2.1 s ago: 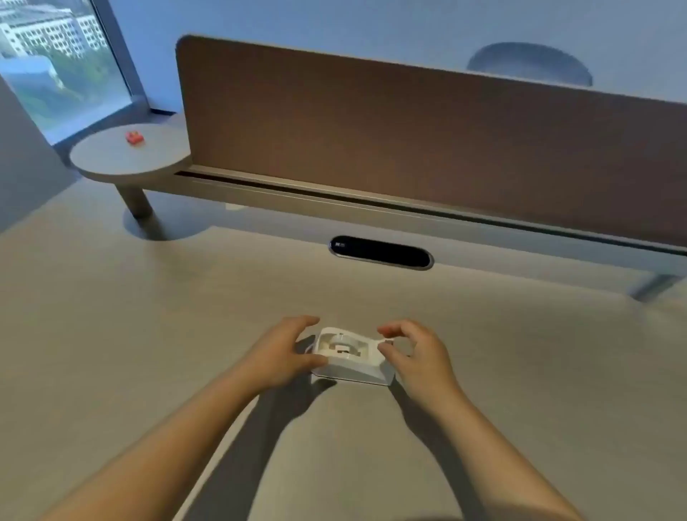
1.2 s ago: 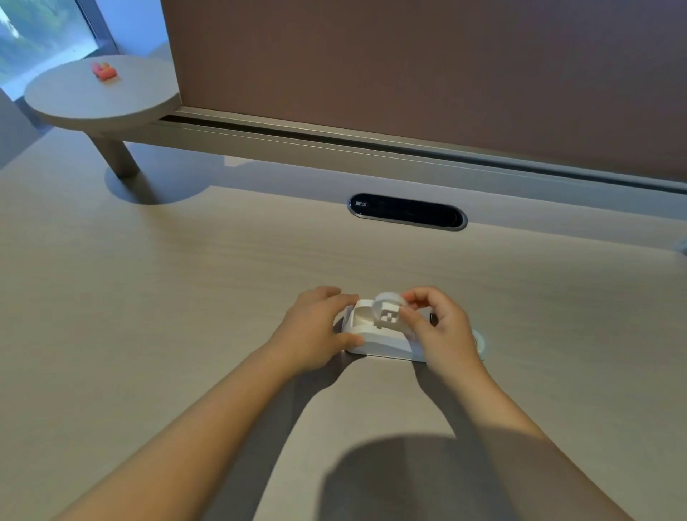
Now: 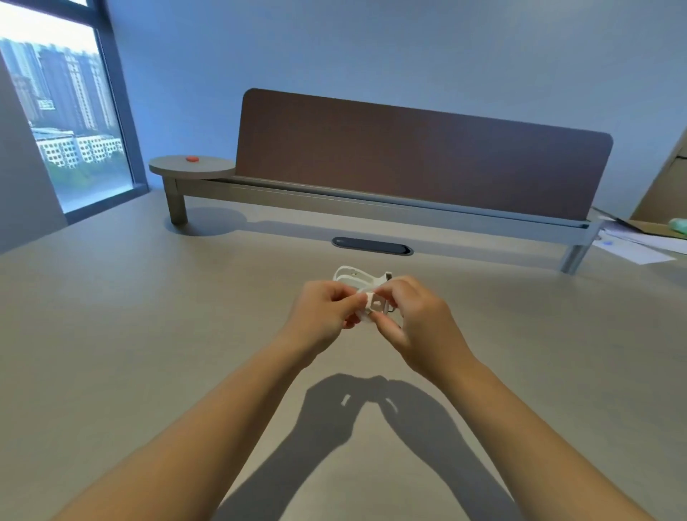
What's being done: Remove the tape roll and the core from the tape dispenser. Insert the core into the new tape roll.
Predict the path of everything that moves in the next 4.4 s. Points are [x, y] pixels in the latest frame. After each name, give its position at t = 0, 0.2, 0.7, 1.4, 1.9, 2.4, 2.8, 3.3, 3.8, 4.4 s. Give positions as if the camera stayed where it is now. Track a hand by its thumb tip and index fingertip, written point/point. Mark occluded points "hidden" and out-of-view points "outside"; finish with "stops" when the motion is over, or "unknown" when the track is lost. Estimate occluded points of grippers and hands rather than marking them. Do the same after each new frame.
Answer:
thin white tape roll ring: [365, 301] [368, 303] [374, 333] [369, 328] stops
small white plastic core: [375, 303] [378, 303] [415, 313] [476, 316] [463, 310] [418, 312] [413, 318] [411, 320] [410, 317] [406, 324]
full translucent tape roll: [418, 300] [418, 300] [418, 300] [425, 297] [430, 295] [405, 317] [405, 318] [405, 321] [409, 316] [406, 322]
left hand: [366, 286]/[373, 303] [369, 290]/[376, 306] [369, 316]/[371, 319] [424, 305]/[423, 295] [430, 295]/[435, 300] [398, 308]/[414, 314] [395, 308]/[409, 317] [399, 310]/[405, 318] [404, 308]/[410, 310] [405, 315]/[406, 313]
right hand: [365, 308]/[370, 292] [375, 308]/[377, 296] [411, 312]/[412, 303] [471, 320]/[474, 308] [460, 311]/[462, 301] [415, 316]/[419, 304] [411, 319]/[409, 308] [410, 321]/[406, 314] [415, 311]/[410, 315] [405, 320]/[412, 321]

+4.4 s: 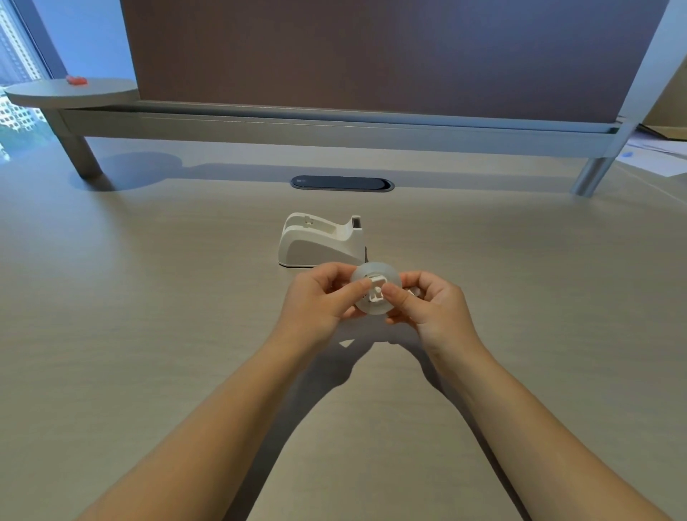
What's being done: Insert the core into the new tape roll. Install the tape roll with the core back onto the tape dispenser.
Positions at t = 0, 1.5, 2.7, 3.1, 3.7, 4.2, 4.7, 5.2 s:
small white plastic core: [376, 290] [350, 266] [308, 225] [311, 228] stops
full translucent tape roll: [376, 287] [350, 258] [310, 218] stops
left hand: [373, 277]/[375, 275] [345, 254]/[352, 252] [305, 205]/[303, 205] [302, 204]/[312, 206] [298, 215]/[305, 203] [296, 214]/[298, 205] [301, 211]/[301, 208] [302, 212]/[302, 207]
right hand: [375, 284]/[383, 286] [356, 260]/[350, 253] [329, 242]/[338, 210] [329, 243]/[336, 212] [328, 219]/[330, 205] [323, 206]/[324, 216] [308, 202]/[312, 210] [339, 187]/[329, 183]

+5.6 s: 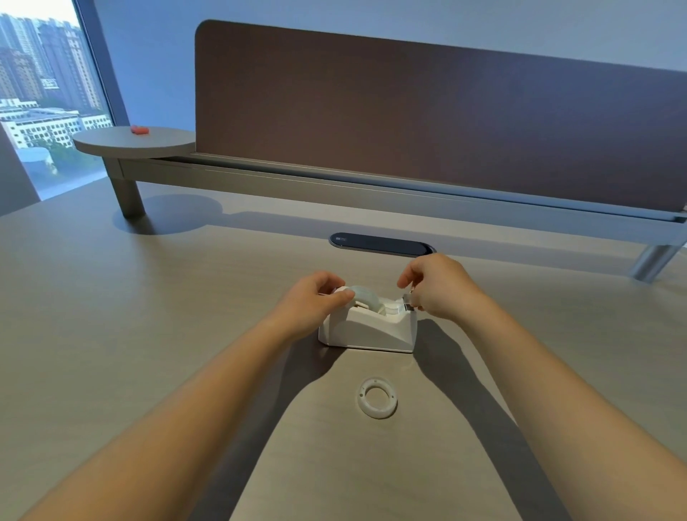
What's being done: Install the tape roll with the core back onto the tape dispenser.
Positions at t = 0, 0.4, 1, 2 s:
left hand: [352, 288]/[347, 280] [356, 291]/[347, 281] [362, 300]/[346, 283] [361, 303]/[347, 284]
right hand: [412, 292]/[394, 284] [413, 291]/[409, 296] [405, 279]/[417, 290] [403, 308]/[415, 334]

